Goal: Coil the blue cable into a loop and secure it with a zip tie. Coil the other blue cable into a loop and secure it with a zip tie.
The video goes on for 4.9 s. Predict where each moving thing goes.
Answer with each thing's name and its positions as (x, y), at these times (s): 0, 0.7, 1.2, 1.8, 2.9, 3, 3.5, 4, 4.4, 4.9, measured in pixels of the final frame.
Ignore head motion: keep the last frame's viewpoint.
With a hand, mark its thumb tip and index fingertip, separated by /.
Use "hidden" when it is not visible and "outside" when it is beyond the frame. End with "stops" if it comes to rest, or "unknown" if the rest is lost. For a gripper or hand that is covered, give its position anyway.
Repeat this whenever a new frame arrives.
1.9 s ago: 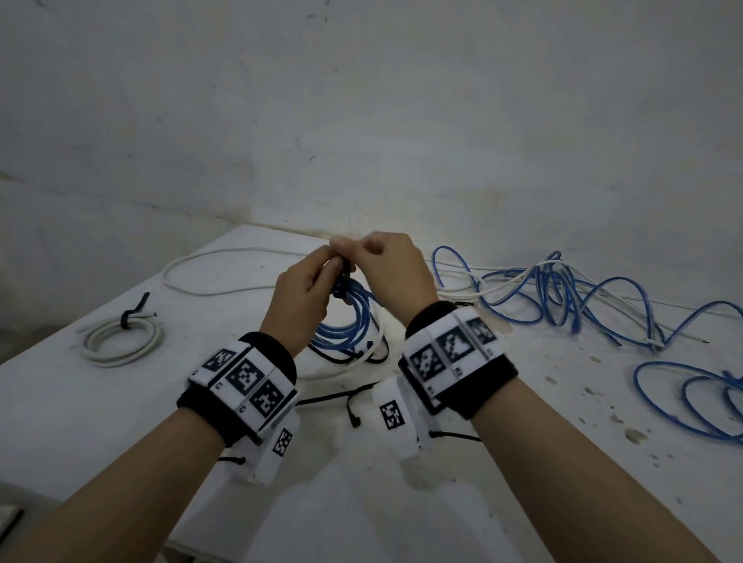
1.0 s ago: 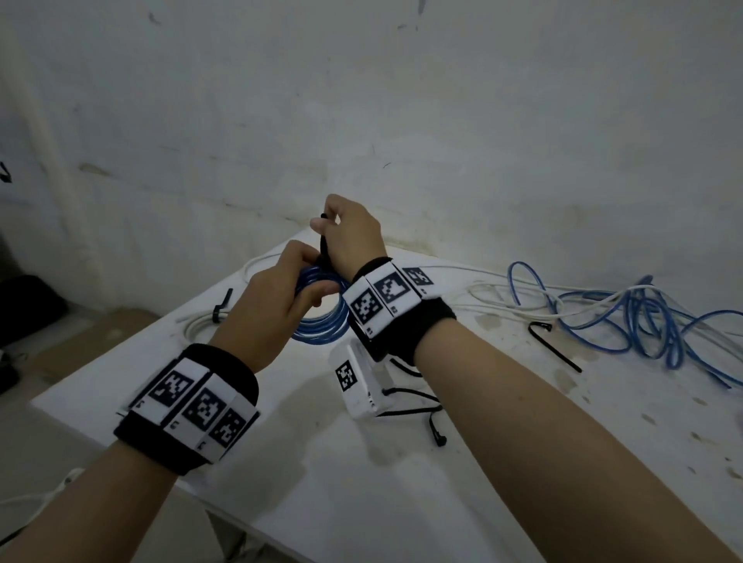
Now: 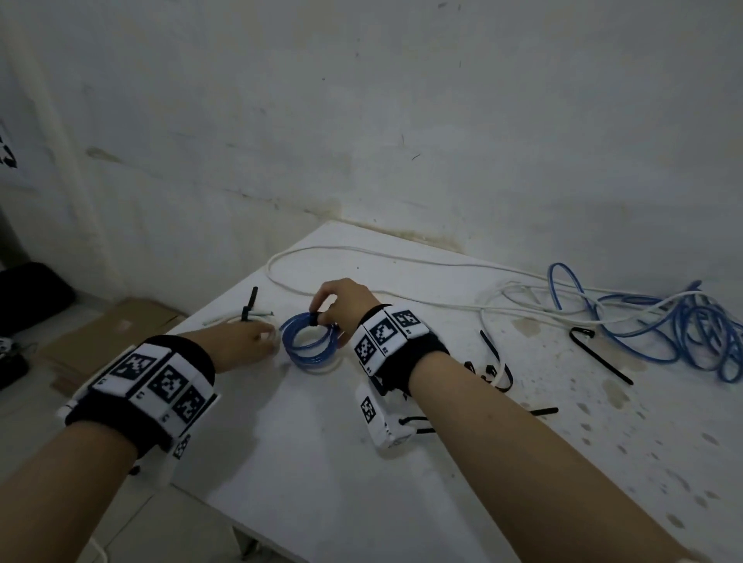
blue cable: (310, 342) (252, 370) (271, 371) hidden hidden hidden hidden hidden hidden hidden
blue cable: outside outside outside outside (723, 391) (709, 380) (741, 376) (709, 385) (734, 265) (667, 350)
small tied white cable coil: (238, 325) (213, 341) hidden hidden hidden hidden hidden hidden hidden hidden
black zip tie: (313, 318) (280, 328) hidden hidden hidden hidden hidden hidden hidden hidden
left hand: (282, 345)/(276, 333) (194, 356)/(209, 353) (295, 313)/(291, 313) (607, 366)/(598, 369) (726, 302)/outside (703, 295)/(740, 308) (742, 307)/outside outside (734, 179)/outside (601, 200)/(637, 206)
right hand: (318, 318)/(310, 311) (249, 392)/(262, 352) (294, 360)/(303, 310) (660, 381)/(665, 375) outside outside outside outside/(731, 284) outside outside/(731, 381)

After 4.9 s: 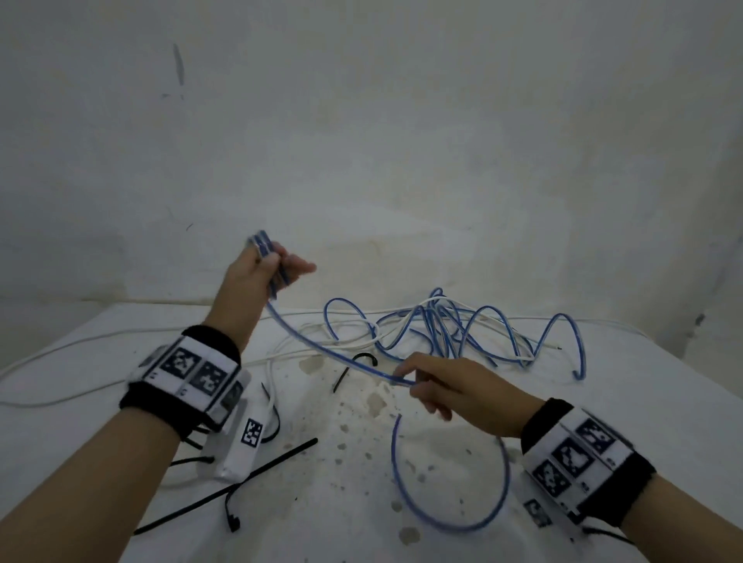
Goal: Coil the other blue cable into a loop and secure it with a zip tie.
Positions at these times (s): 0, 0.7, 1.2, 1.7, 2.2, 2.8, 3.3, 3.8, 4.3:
blue cable: (348, 362) (381, 332) (365, 310) (356, 292) (322, 237) (278, 324) (346, 330) (294, 323) (337, 387)
left hand: (270, 253)/(283, 255) (358, 305)/(373, 346) (330, 272)/(336, 294) (319, 240)/(316, 280) (263, 178)/(272, 188) (283, 264)/(313, 306) (306, 286)/(330, 323) (324, 320)/(318, 346) (327, 322)/(302, 369)
right hand: (413, 382)/(389, 374) (424, 253)/(425, 254) (408, 292)/(415, 301) (428, 276)/(421, 285) (398, 317)/(403, 340) (288, 344)/(280, 361) (379, 279)/(370, 273) (304, 390)/(301, 376) (318, 323)/(306, 316)

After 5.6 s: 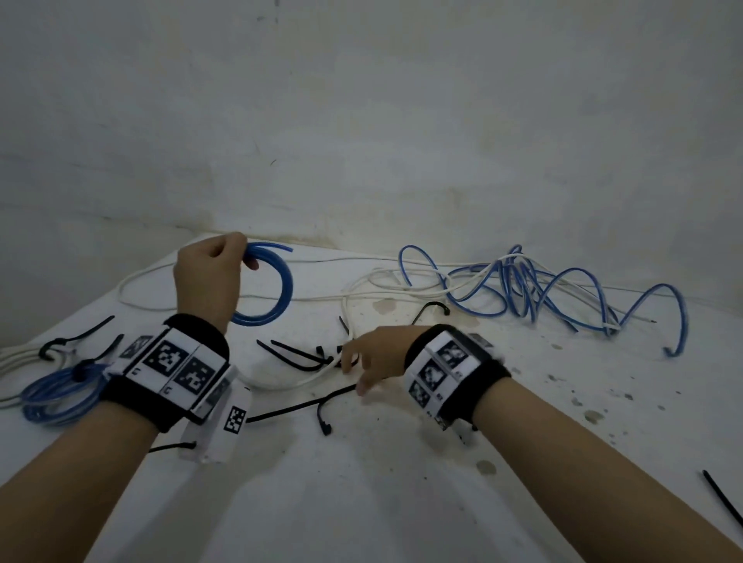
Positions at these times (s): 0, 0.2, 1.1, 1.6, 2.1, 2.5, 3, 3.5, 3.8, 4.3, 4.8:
blue cable: (260, 284) (259, 295) (307, 288) (324, 305) (341, 328) (349, 331) (350, 338) (364, 335) (371, 343) (355, 336) (240, 312)
black zip tie: (296, 406) (297, 403) (331, 267) (320, 255) (335, 261) (340, 267) (337, 262) (360, 272) (375, 261) (357, 243) (244, 238)
left hand: (236, 244)/(254, 265) (237, 250)/(244, 267) (288, 236)/(290, 255) (303, 249)/(316, 246) (332, 256)/(350, 264) (335, 263)/(354, 277) (335, 259)/(353, 275) (357, 266)/(380, 272) (369, 277)/(379, 298) (370, 295)/(362, 272) (255, 259)/(251, 255)
right hand: (352, 390)/(349, 371) (359, 387)/(356, 378) (322, 276)/(320, 282) (328, 262)/(325, 267) (340, 253)/(344, 260) (347, 261)/(354, 268) (345, 259)/(352, 263) (357, 255)/(360, 276) (367, 241)/(377, 249) (355, 211)/(358, 217) (267, 238)/(261, 241)

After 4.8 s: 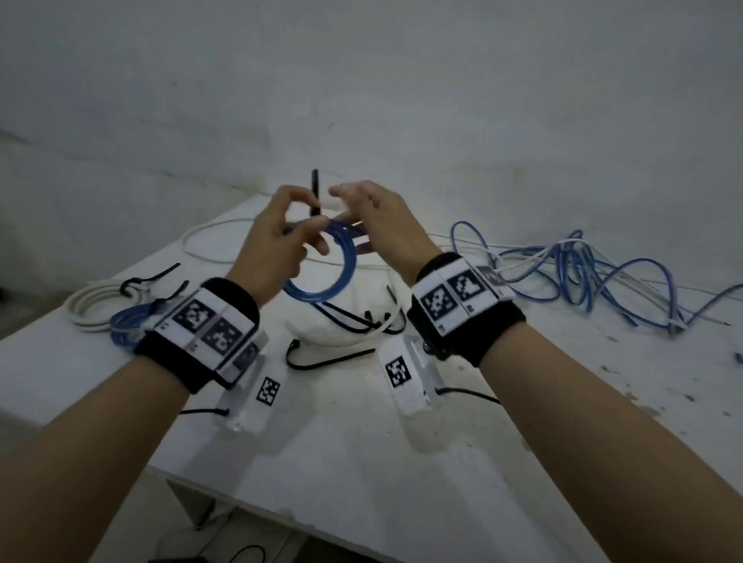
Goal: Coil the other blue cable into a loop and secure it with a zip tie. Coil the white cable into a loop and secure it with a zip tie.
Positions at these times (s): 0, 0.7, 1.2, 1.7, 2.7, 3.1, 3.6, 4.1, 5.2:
blue cable: (318, 261) (195, 327) (213, 326) stops
long white cable: (226, 241) (226, 241) (226, 241) (226, 241) (606, 159) (599, 228) (333, 296) (346, 268) (444, 150)
black zip tie: (315, 195) (238, 296) (237, 304) stops
left hand: (326, 215)/(324, 210) (213, 333)/(207, 297) (257, 281)/(247, 258) (450, 275)/(446, 274) (523, 136)/(542, 149) (446, 166)/(455, 174) (334, 170)/(353, 196) (357, 182)/(366, 216) (367, 158)/(391, 166)
right hand: (339, 195)/(330, 199) (216, 318)/(228, 319) (333, 263)/(343, 263) (520, 266)/(516, 262) (557, 253)/(566, 266) (637, 217)/(625, 227) (372, 285)/(357, 296) (363, 202)/(361, 208) (501, 111)/(485, 89)

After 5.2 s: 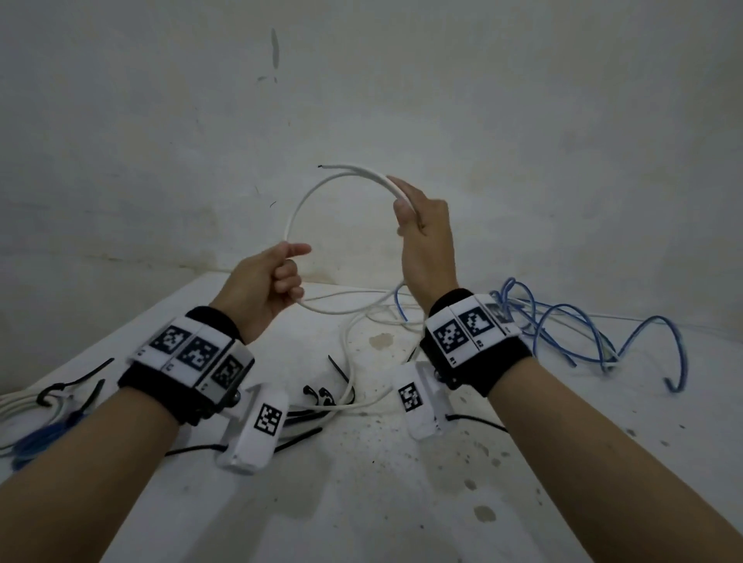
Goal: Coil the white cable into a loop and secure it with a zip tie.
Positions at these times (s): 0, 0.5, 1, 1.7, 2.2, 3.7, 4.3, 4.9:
long white cable: (348, 238) (341, 239) (351, 272) (357, 271) (295, 200) (352, 238) (310, 219) (346, 234)
left hand: (287, 245)/(309, 251) (297, 205)/(321, 224) (322, 236)/(337, 263) (338, 215)/(344, 235) (280, 140)/(285, 144) (341, 171)/(364, 183) (349, 222)/(352, 243) (333, 173)/(347, 202)
right hand: (399, 197)/(385, 179) (363, 205)/(346, 174) (353, 242)/(328, 232) (403, 230)/(388, 246) (411, 283)/(386, 255) (405, 248)/(396, 252) (385, 292)/(375, 283) (447, 211)/(441, 226)

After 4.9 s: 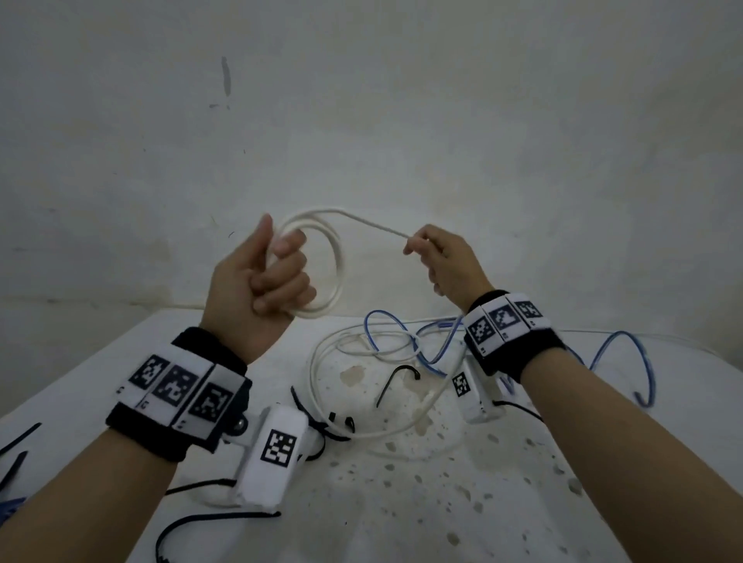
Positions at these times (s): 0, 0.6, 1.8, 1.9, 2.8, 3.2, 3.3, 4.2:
long white cable: (311, 262) (302, 276) (260, 212) (283, 244) (294, 309) (240, 338) (230, 340) (245, 308)
bunch of black zip ties: (323, 424) (323, 424) (323, 424) (323, 424) (323, 424) (259, 477) (213, 483) hidden
left hand: (282, 211)/(296, 244) (335, 272)/(332, 301) (279, 189)/(296, 221) (326, 243)/(327, 270) (290, 309)/(273, 318) (267, 296)/(245, 331) (260, 295)/(240, 331) (241, 253)/(236, 290)
right hand: (410, 241)/(405, 257) (343, 322)/(341, 325) (328, 330)/(306, 313) (326, 353)/(299, 331) (334, 453)/(310, 414) (306, 471)/(291, 462) (271, 471)/(263, 464) (428, 473)/(434, 468)

